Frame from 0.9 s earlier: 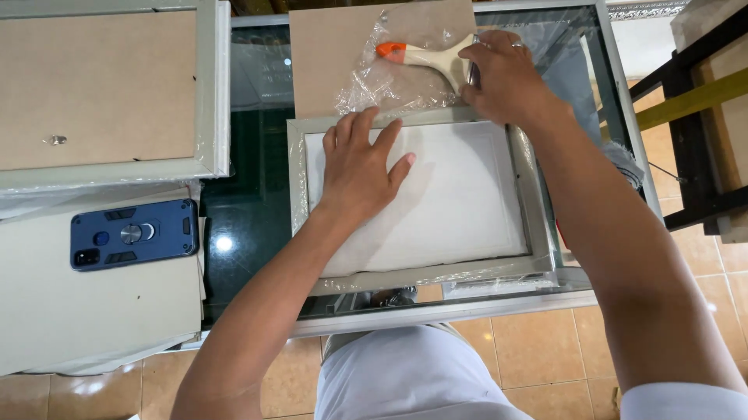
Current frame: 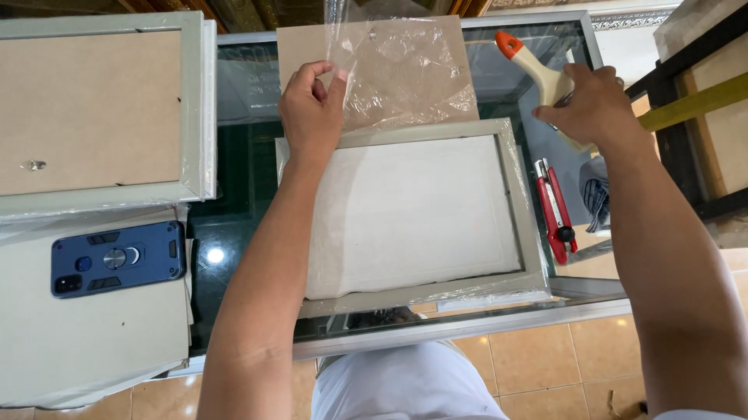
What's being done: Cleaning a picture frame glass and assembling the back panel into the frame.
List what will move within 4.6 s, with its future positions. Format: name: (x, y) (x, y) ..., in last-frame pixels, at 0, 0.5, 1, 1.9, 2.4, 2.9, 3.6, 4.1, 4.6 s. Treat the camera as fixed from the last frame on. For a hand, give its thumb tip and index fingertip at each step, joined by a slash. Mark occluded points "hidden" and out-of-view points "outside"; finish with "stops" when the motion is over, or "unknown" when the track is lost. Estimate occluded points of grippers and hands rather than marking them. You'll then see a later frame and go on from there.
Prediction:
clear plastic sheet: (395, 70) (396, 78) (392, 186) (411, 209) (411, 210) (408, 207) (397, 206) stops
brown backing board with metal hangers: (376, 79) (376, 79) (376, 79) (376, 79) (376, 79) (376, 79) (369, 76) (360, 18) (328, 208)
left hand: (340, 77)/(333, 69) (351, 118)/(356, 124) (327, 190)/(326, 189) (416, 317)/(408, 235) (447, 316)/(427, 245) (402, 275)/(347, 229) (445, 265)/(396, 216) (427, 285)/(365, 238) (428, 288)/(376, 241)
right hand: (539, 116)/(569, 63) (446, 100)/(401, 17) (465, 165)/(468, 169) (458, 298)/(453, 239) (433, 241)/(422, 203) (453, 198)/(483, 147) (387, 75)/outside outside (379, 119)/(411, 102)

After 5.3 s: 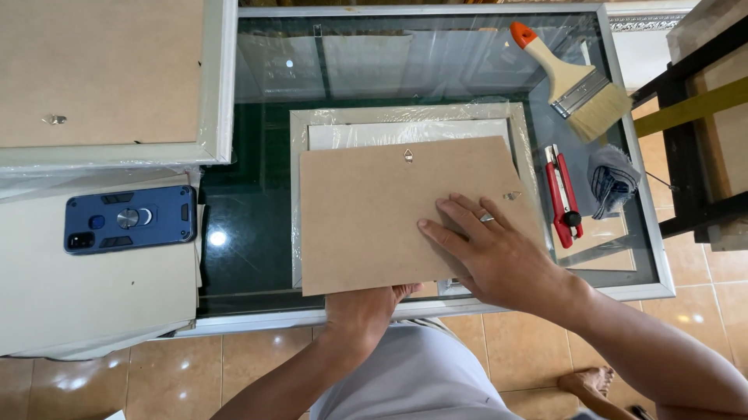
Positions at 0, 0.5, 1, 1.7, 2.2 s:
brown backing board with metal hangers: (411, 215) (417, 192) (414, 184) (415, 179) (411, 187)
left hand: (414, 284)/(395, 247) (401, 302)/(374, 264) (337, 261)/(316, 227) (338, 262)/(330, 222) (324, 262)/(311, 222)
right hand: (455, 265)/(427, 223) (451, 266)/(431, 200) (466, 251)/(493, 192) (464, 241)/(495, 190) (459, 257)/(490, 198)

